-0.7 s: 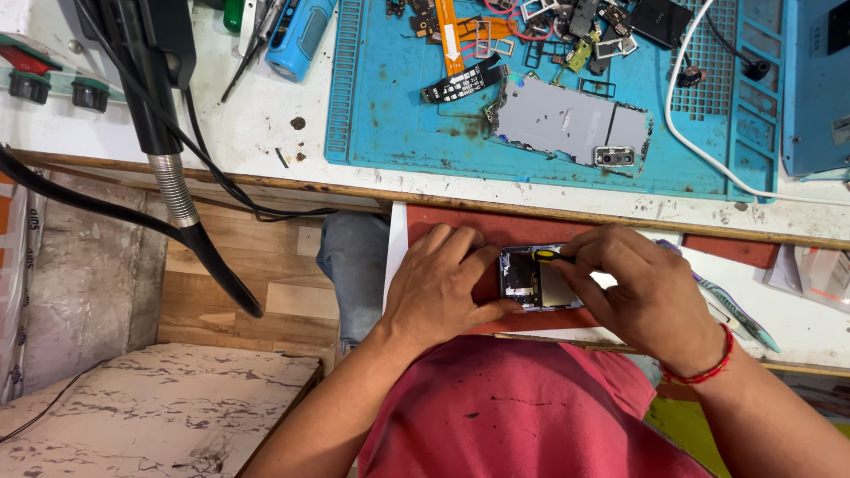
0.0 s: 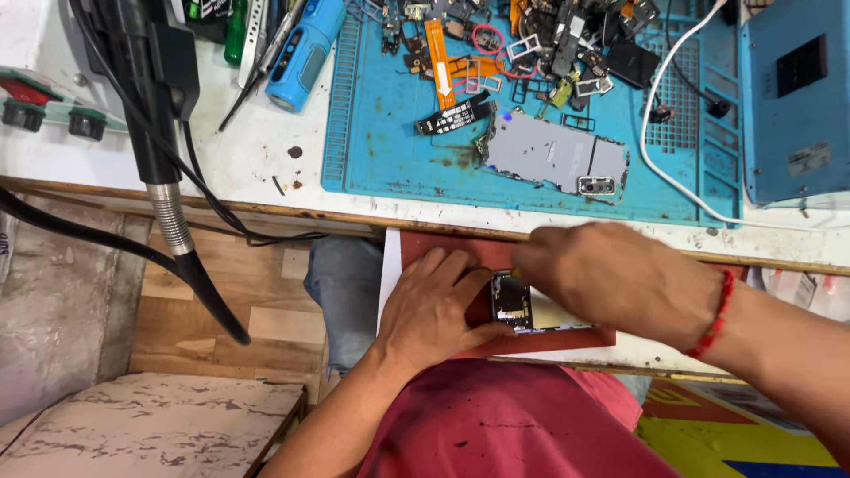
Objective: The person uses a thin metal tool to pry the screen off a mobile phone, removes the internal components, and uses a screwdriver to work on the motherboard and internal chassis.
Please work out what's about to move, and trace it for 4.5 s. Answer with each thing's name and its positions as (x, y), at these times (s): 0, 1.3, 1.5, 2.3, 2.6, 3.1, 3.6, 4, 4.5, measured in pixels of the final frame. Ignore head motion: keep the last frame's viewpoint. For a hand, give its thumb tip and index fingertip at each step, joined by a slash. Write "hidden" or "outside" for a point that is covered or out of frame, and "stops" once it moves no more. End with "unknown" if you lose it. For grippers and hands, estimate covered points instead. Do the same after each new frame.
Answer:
left hand: (507, 336)/(487, 276) (535, 278)/(532, 250) (533, 272)/(530, 254) (527, 273)/(527, 255) (531, 276)/(531, 255) (529, 277)/(532, 257) (529, 288)/(526, 265) (538, 282)/(525, 249) (491, 294)/(487, 278)
right hand: (545, 292)/(526, 277) (500, 362)/(495, 190) (510, 374)/(493, 190) (514, 373)/(500, 187) (515, 376)/(504, 187) (517, 380)/(505, 190) (513, 377)/(504, 189) (501, 357)/(503, 183) (537, 291)/(520, 268)

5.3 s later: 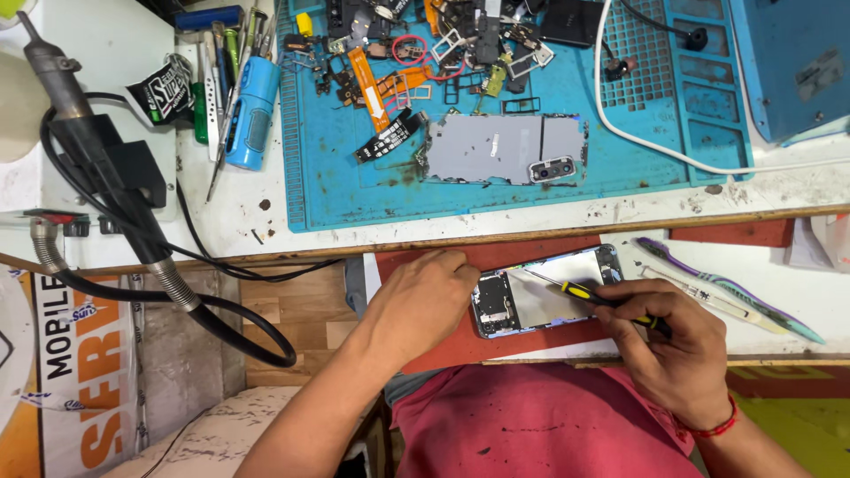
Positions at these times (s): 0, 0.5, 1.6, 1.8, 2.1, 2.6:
yellow and black screwdriver: (584, 293) (583, 290) (575, 295) (575, 297) (577, 295) (568, 302)
left hand: (457, 289)/(461, 286) (462, 288)/(461, 283) (471, 284)/(464, 279) (474, 220)/(467, 214) (466, 189)/(459, 179) (468, 303)/(467, 294)
right hand: (606, 315)/(622, 312) (606, 311)/(620, 310) (592, 315)/(609, 312) (589, 315)/(606, 314) (593, 314)/(607, 313) (583, 318)/(599, 317)

